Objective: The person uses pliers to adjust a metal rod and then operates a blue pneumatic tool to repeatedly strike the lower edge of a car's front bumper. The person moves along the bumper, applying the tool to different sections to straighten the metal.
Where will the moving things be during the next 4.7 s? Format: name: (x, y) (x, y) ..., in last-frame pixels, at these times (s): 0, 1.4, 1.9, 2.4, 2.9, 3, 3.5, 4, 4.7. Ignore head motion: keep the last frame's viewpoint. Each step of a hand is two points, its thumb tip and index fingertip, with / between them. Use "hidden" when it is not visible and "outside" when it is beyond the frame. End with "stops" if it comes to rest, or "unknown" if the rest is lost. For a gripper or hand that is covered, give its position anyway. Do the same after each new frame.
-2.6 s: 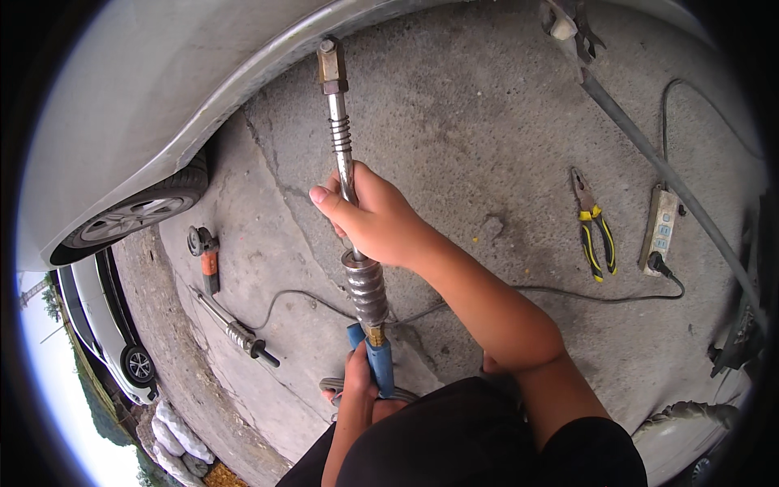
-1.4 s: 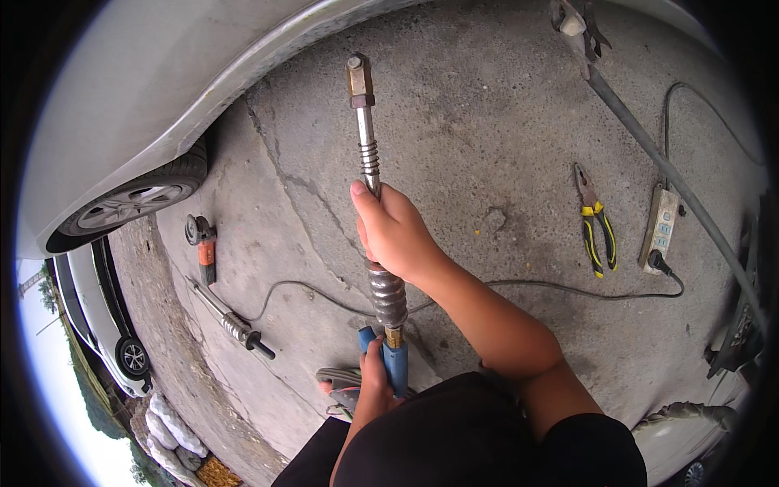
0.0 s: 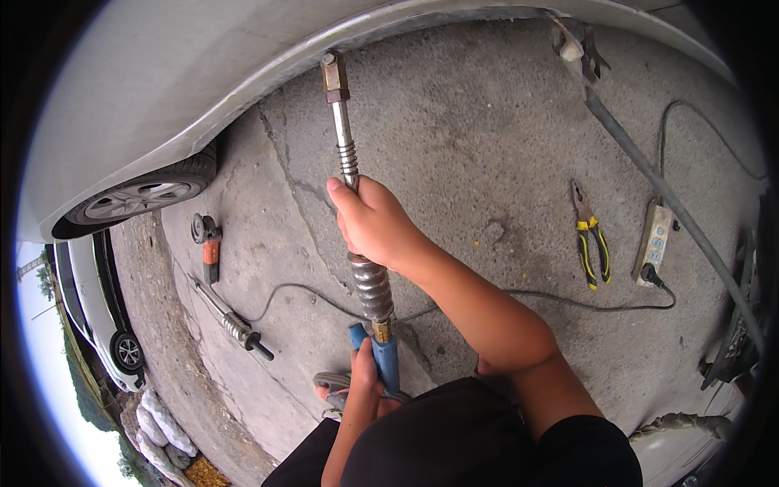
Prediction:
slide hammer dent puller with blue handle: (366, 262) (407, 268) (398, 252) (390, 253) (394, 252) (396, 249) (394, 250) (402, 225) (409, 258)
left hand: (362, 335)/(380, 339) (387, 342)/(387, 349) (382, 332)/(385, 339) (382, 334)/(387, 340) (384, 334)/(389, 340) (384, 334)/(389, 340) (382, 334)/(387, 340) (379, 330)/(393, 334) (389, 332)/(387, 339)
right hand: (327, 188)/(345, 209) (384, 197)/(397, 228) (372, 177)/(387, 203) (358, 181)/(374, 205) (360, 180)/(376, 203) (362, 179)/(378, 202) (360, 181)/(376, 203) (350, 169)/(362, 175) (386, 152)/(406, 201)

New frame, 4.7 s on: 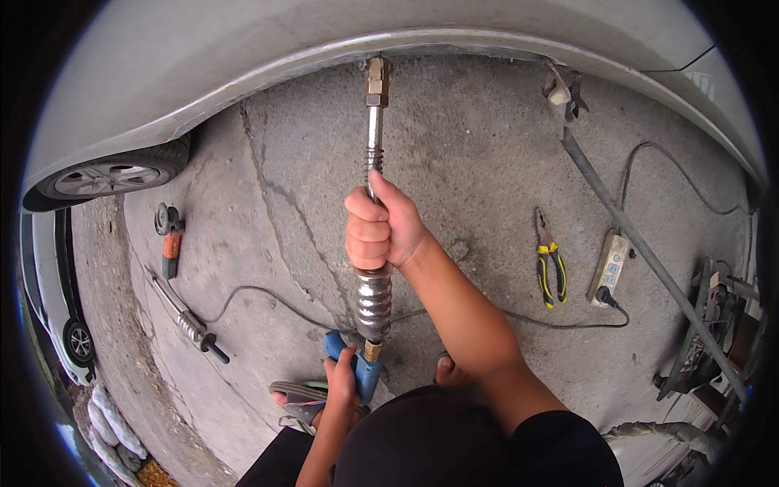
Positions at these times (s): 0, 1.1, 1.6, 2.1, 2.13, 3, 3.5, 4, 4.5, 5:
slide hammer dent puller with blue handle: (374, 272) (376, 261) (374, 259) (389, 239) (391, 244) (389, 267) (383, 264) (387, 266) (396, 247) (405, 264)
left hand: (347, 343)/(344, 350) (343, 338)/(352, 342) (342, 335)/(356, 342) (349, 336)/(360, 343) (350, 336)/(361, 344) (355, 348)/(359, 357) (353, 345)/(357, 354) (356, 344)/(361, 353) (360, 340)/(362, 350) (365, 345)/(363, 355)
right hand: (369, 169)/(381, 216) (369, 182)/(379, 210) (358, 198)/(366, 208) (351, 239)/(358, 246) (351, 244)/(358, 250) (390, 194)/(392, 219) (385, 186)/(388, 214) (385, 189)/(388, 212) (367, 187)/(378, 204) (414, 191)/(397, 223)

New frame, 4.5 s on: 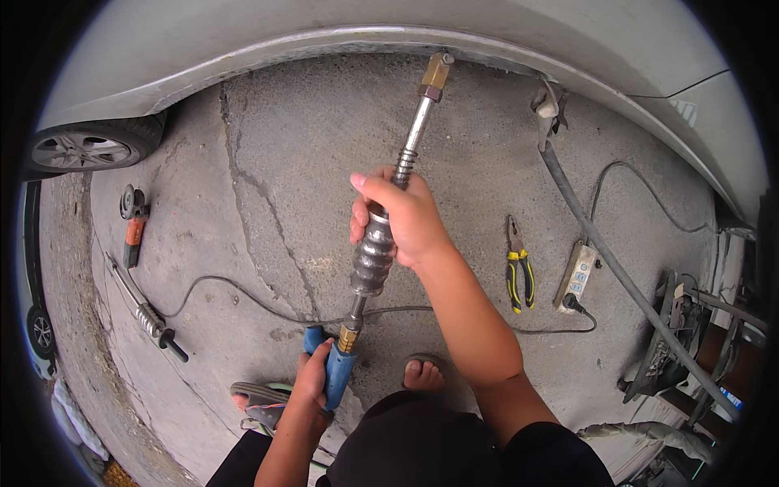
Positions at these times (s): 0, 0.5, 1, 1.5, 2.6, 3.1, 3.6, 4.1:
slide hammer dent puller with blue handle: (376, 243) (384, 262) (382, 271) (374, 273) (366, 254) (369, 253) (359, 274) (346, 269)
left hand: (330, 339)/(330, 350) (334, 345)/(330, 355) (330, 348)/(325, 355) (326, 347)/(322, 355) (309, 335)/(318, 342) (314, 343)/(313, 350) (307, 351)/(302, 358) (296, 344)/(291, 352)
right hand: (361, 177)/(369, 195) (406, 187)/(386, 217) (405, 191)/(393, 227) (382, 204)/(382, 223) (341, 211)/(350, 225) (380, 189)/(369, 220) (377, 189)/(375, 229) (355, 187)/(359, 219)

